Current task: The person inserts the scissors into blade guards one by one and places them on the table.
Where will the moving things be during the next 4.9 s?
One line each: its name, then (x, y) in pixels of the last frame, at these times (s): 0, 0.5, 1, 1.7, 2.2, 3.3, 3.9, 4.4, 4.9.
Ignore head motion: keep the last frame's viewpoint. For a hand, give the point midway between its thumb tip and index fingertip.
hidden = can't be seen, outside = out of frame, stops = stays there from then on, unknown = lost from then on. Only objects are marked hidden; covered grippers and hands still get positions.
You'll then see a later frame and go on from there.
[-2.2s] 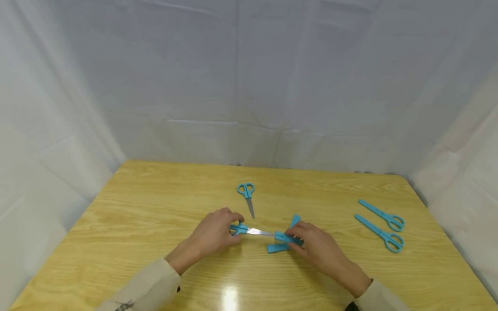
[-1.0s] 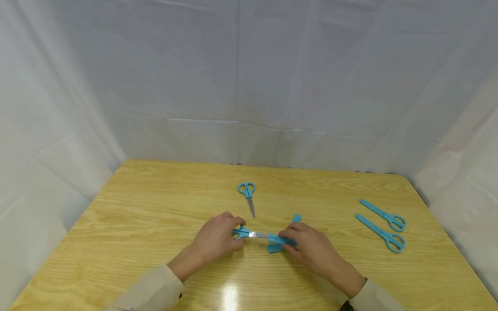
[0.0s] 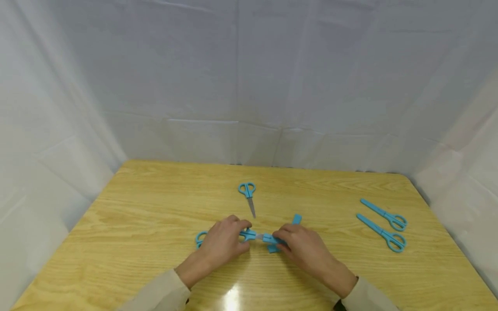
blue-handled scissors: (254, 236) (256, 238) (258, 240) (259, 243) (259, 243) (260, 249) (257, 231) (257, 222) (256, 224)
blue plastic blade guard: (275, 240) (276, 242) (274, 242) (272, 245) (273, 245) (276, 246) (271, 221) (268, 207) (259, 205)
left hand: (243, 231) (245, 234) (246, 235) (248, 238) (250, 238) (247, 238) (242, 225) (242, 218) (243, 226)
right hand: (268, 240) (269, 241) (268, 242) (266, 244) (266, 243) (269, 244) (264, 239) (252, 236) (257, 233)

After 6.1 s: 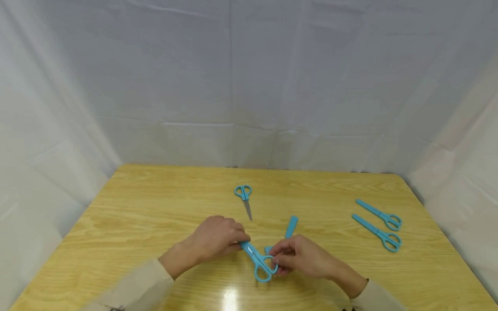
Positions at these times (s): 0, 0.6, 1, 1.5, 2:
blue-handled scissors: (256, 258) (259, 253) (259, 252) (258, 254) (268, 246)
left hand: (238, 244) (235, 249) (234, 250) (235, 253) (240, 238)
right hand: (265, 254) (265, 241) (259, 252) (258, 257) (270, 253)

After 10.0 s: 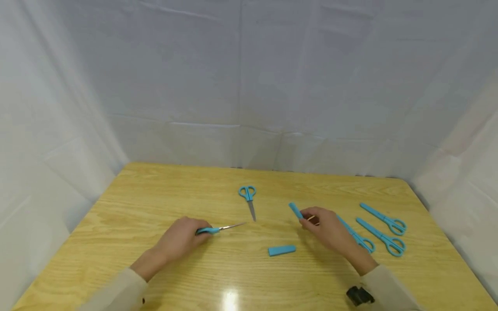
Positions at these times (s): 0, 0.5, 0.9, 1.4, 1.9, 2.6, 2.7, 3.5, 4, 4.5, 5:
blue-handled scissors: (219, 229) (224, 214) (229, 217) (231, 229) (232, 234) (233, 238) (236, 240) (244, 243) (242, 247) stops
blue plastic blade guard: (297, 213) (295, 212) (294, 213) (278, 226) (275, 234) (273, 237) (271, 239) (267, 243) (266, 245) stops
left hand: (208, 232) (212, 222) (216, 220) (218, 228) (218, 232) (220, 236) (222, 238) (232, 237) (229, 242) stops
right hand: (291, 216) (291, 214) (290, 212) (276, 222) (273, 228) (271, 232) (269, 233) (261, 244) (261, 245) (260, 247) (260, 250)

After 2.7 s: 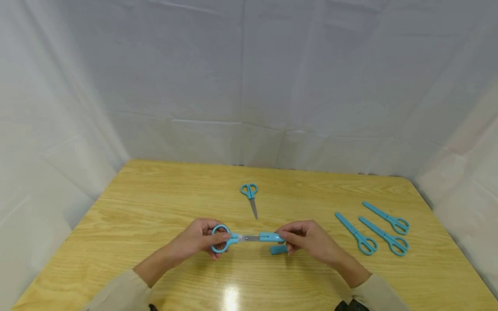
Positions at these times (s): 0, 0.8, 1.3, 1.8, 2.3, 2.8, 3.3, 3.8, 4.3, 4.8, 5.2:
blue-handled scissors: (237, 238) (246, 242) (243, 246) (243, 247) (243, 246) (245, 246) (250, 248) (250, 250) (250, 249) (250, 256) (251, 266)
blue plastic blade guard: (273, 238) (269, 242) (268, 244) (266, 247) (266, 248) (267, 247) (265, 249) (264, 250) (266, 250) (266, 253) (265, 257)
left hand: (223, 236) (234, 236) (231, 240) (229, 241) (232, 239) (234, 240) (237, 243) (238, 244) (243, 243) (234, 246) (233, 261)
right hand: (271, 231) (263, 243) (263, 244) (262, 246) (262, 249) (262, 247) (260, 250) stops

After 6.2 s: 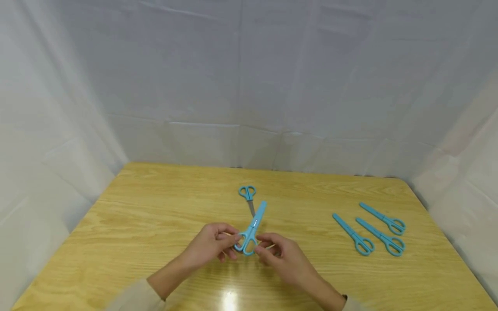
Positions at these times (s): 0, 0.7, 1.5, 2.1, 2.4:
blue-handled scissors: (251, 233) (252, 236) (251, 264) (251, 256) (251, 259)
blue plastic blade guard: (259, 214) (253, 218) (236, 255) stops
left hand: (235, 235) (235, 234) (228, 256) stops
right hand: (250, 240) (251, 243) (255, 254) (250, 259) (252, 264)

